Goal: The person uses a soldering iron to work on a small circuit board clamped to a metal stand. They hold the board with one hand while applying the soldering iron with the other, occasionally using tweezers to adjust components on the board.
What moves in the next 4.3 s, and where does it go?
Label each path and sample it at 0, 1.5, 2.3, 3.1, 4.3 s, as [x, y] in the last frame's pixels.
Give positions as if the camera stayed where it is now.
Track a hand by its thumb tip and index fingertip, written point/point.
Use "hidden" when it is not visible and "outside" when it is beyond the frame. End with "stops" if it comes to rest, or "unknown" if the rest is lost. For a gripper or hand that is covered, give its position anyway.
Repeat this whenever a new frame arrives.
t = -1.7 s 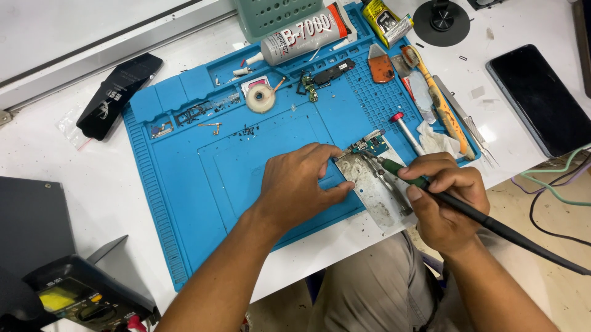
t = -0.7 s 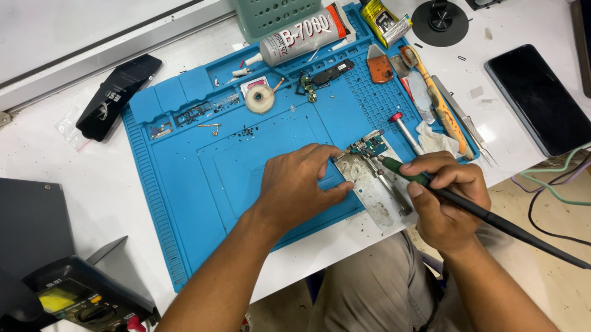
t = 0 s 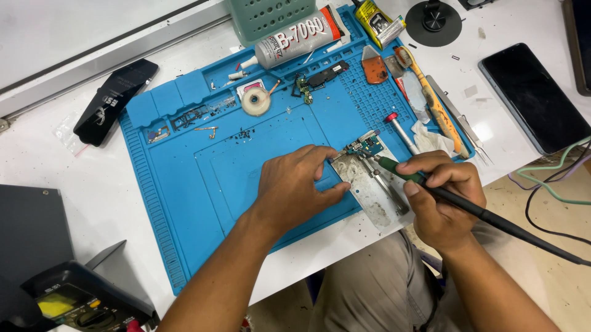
left hand: [346, 185]/[337, 156] [344, 184]/[338, 157] [344, 184]/[338, 157] [344, 184]/[337, 158] [338, 114]/[322, 77]
right hand: [412, 181]/[432, 183] [414, 179]/[435, 183] [413, 179]/[434, 182] [412, 180]/[434, 183] [426, 183]/[439, 185]

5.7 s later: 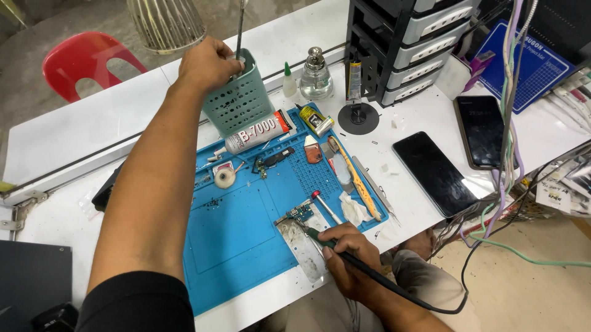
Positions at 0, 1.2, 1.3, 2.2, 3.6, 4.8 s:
soldering iron with green grip and black handle: [349, 259] [351, 258] [356, 259] [349, 257] [343, 263] [337, 262]
flux syringe with long metal rod plunger: [237, 61] [270, 110] [258, 133] [219, 171] [204, 184] [215, 180]
left hand: [241, 65]/[231, 59] [276, 118]/[271, 106] [263, 145]/[260, 126] [224, 183]/[247, 178] [218, 179]/[239, 187] [226, 178]/[251, 187]

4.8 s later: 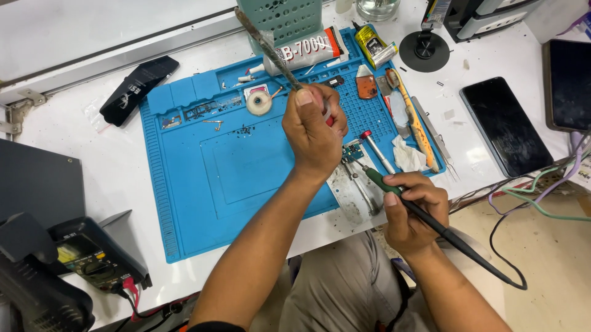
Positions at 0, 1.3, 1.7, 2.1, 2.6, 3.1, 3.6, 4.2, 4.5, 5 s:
soldering iron with green grip and black handle: [413, 208] [412, 210] [412, 210] [411, 209] [411, 210] [418, 208] [428, 211] stops
flux syringe with long metal rod plunger: [297, 88] [303, 90] [304, 90] [305, 93] [308, 97] [314, 95] [251, 54] [282, 8] outside outside
left hand: [299, 92]/[326, 108] [304, 98]/[332, 112] [304, 97]/[333, 111] [306, 101]/[334, 114] [311, 104]/[336, 118] [316, 104]/[338, 121] [255, 63]/[284, 74] outside outside outside
right hand: [391, 189]/[406, 200] [391, 190]/[406, 202] [391, 191]/[406, 201] [391, 191]/[405, 201] [390, 191]/[406, 201] [395, 191]/[407, 199] [401, 189]/[413, 199] [403, 195]/[413, 198] [404, 195]/[413, 197] [399, 191]/[411, 199]

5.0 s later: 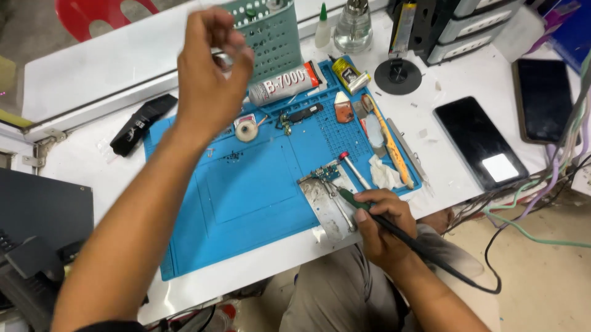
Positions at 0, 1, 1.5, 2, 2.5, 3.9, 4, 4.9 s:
soldering iron with green grip and black handle: [388, 226] [386, 188] [391, 197] [391, 197] [390, 195] [381, 193] [380, 193] [387, 192]
left hand: [244, 52]/[228, 23] [293, 181]/[296, 180] [286, 177]/[294, 177] [285, 175]/[294, 176] [285, 176]/[293, 177] [288, 183]/[295, 183] stops
right hand: [361, 208]/[372, 215] [365, 184]/[391, 182] [365, 188]/[391, 181] [363, 188]/[388, 183] [364, 187]/[390, 182] [364, 189]/[387, 190] [364, 189]/[385, 189] [368, 187]/[393, 187]

